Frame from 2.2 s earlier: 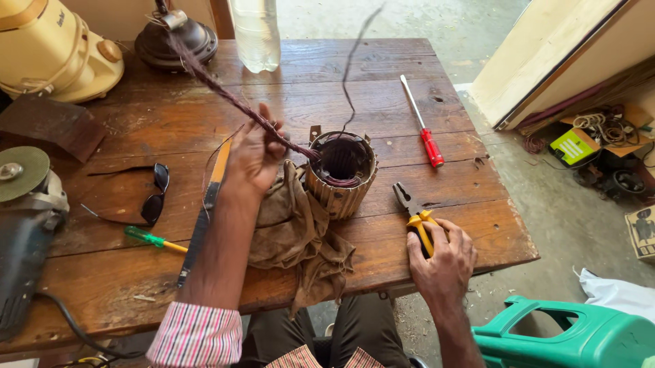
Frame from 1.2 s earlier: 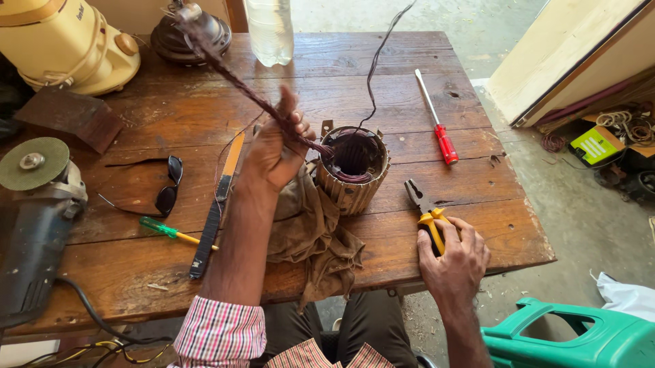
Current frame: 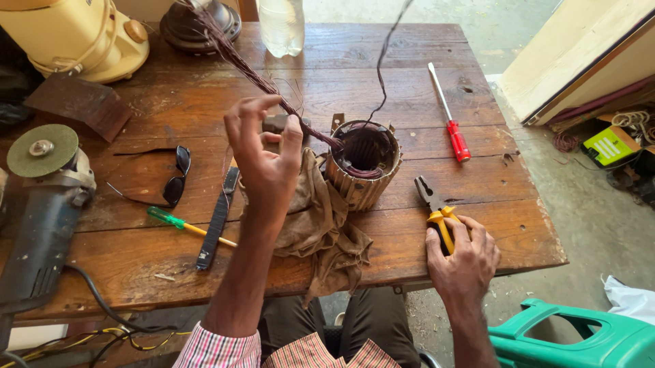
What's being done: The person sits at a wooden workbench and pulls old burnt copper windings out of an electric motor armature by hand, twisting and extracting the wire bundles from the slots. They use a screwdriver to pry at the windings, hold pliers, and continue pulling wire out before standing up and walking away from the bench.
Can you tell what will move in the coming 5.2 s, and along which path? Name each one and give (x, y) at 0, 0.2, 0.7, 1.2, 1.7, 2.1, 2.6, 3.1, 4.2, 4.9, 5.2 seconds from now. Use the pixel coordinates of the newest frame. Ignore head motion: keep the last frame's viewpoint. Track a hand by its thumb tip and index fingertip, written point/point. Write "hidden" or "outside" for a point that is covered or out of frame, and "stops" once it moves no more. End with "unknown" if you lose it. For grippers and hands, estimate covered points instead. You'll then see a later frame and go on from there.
thick twisted copper wire bundle: (256, 80) (252, 78) (241, 128) (257, 88) (237, 99) (253, 93) (258, 84) (251, 103) (235, 107) (243, 106) (265, 88)
left hand: (296, 119)/(276, 98) (293, 121)/(289, 115) (295, 154)/(270, 171) (220, 106)/(238, 116) (230, 67)/(275, 72) (297, 113)/(282, 96) (288, 115)/(293, 115) (278, 98)/(302, 104) (300, 117)/(290, 96) (313, 163)/(314, 133) (297, 117)/(286, 114)

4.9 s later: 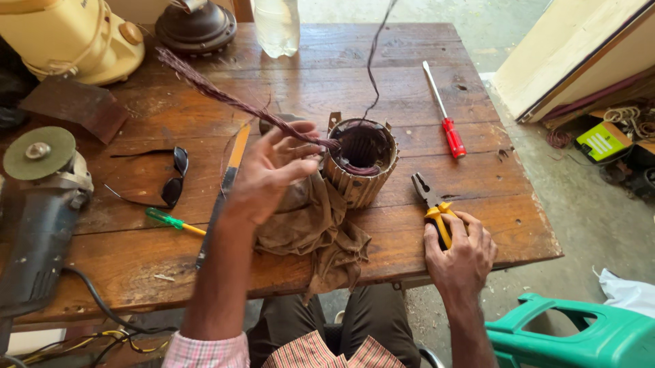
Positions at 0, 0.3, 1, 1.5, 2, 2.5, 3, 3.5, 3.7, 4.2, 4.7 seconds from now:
thick twisted copper wire bundle: (242, 105) (262, 87) (252, 87) (251, 84) (252, 97) (241, 130) (248, 108) (258, 97) (256, 94) (257, 90) (261, 91)
left hand: (312, 160)/(312, 131) (295, 115)/(284, 113) (227, 111)/(219, 106) (299, 134)/(296, 130) (290, 103)/(306, 128) (273, 122)/(296, 149) (313, 164)/(314, 151) (319, 94)/(286, 81) (235, 30)/(208, 28) (114, 51)/(95, 41) (319, 131)/(303, 131)

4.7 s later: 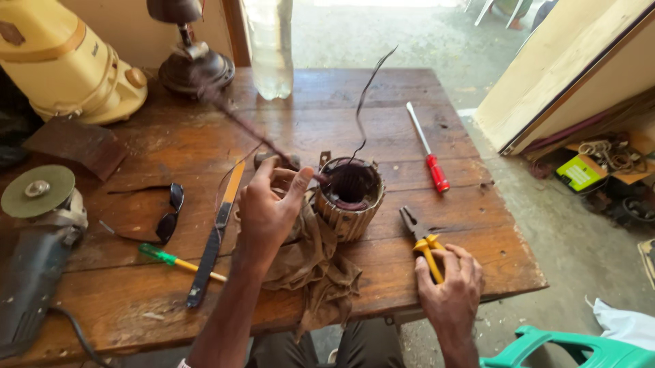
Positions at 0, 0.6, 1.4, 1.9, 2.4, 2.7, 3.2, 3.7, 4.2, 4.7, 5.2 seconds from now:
thick twisted copper wire bundle: (256, 133) (259, 131) (250, 139) (242, 133) stops
thin copper wire strand: (360, 104) (360, 104) (360, 104) (360, 104) (301, 106) (289, 151) (285, 211) (282, 205) (281, 208) (285, 214) (288, 203)
left hand: (310, 171)/(295, 170) (284, 140)/(298, 145) (292, 157)/(277, 145) (371, 160)/(359, 136) (323, 125)/(334, 112) (295, 147)/(302, 135) (278, 227)/(285, 220) (277, 224)/(281, 217) (278, 229)/(282, 221) (276, 242)/(283, 224) (274, 233)/(280, 217)
right hand: (422, 260)/(435, 251) (423, 260)/(437, 251) (419, 259)/(434, 251) (419, 259)/(434, 252) (419, 259)/(433, 252) (420, 261)/(434, 253) (417, 259)/(441, 238) (418, 249)/(439, 230) (417, 251)/(440, 235) (416, 255)/(439, 239) (415, 250)/(437, 233)

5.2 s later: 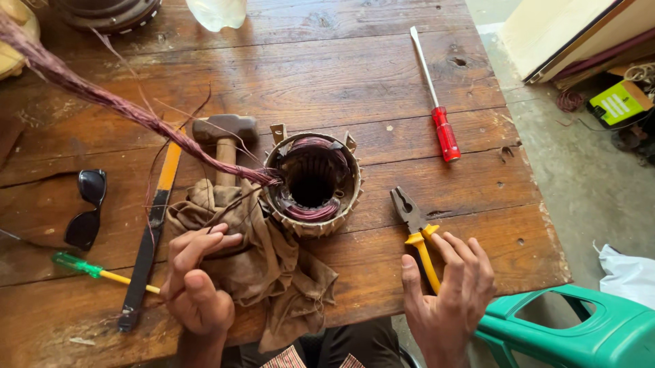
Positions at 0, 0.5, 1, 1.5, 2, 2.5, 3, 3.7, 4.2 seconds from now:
thick twisted copper wire bundle: (138, 114) (138, 114) (138, 114) (138, 114) (138, 114) (138, 114) (138, 114) (138, 114) (149, 130)
thin copper wire strand: (215, 222) (202, 229) (198, 237) (198, 238) (194, 227) (190, 243) (203, 287) (344, 115) (322, 92)
left hand: (193, 273)/(214, 233) (184, 278)/(209, 236) (186, 285)/(209, 243) (183, 279)/(206, 236) (164, 232)/(183, 230) (177, 262)/(190, 255) (205, 329)/(198, 313) (214, 275)/(165, 211) (322, 224)/(286, 154)

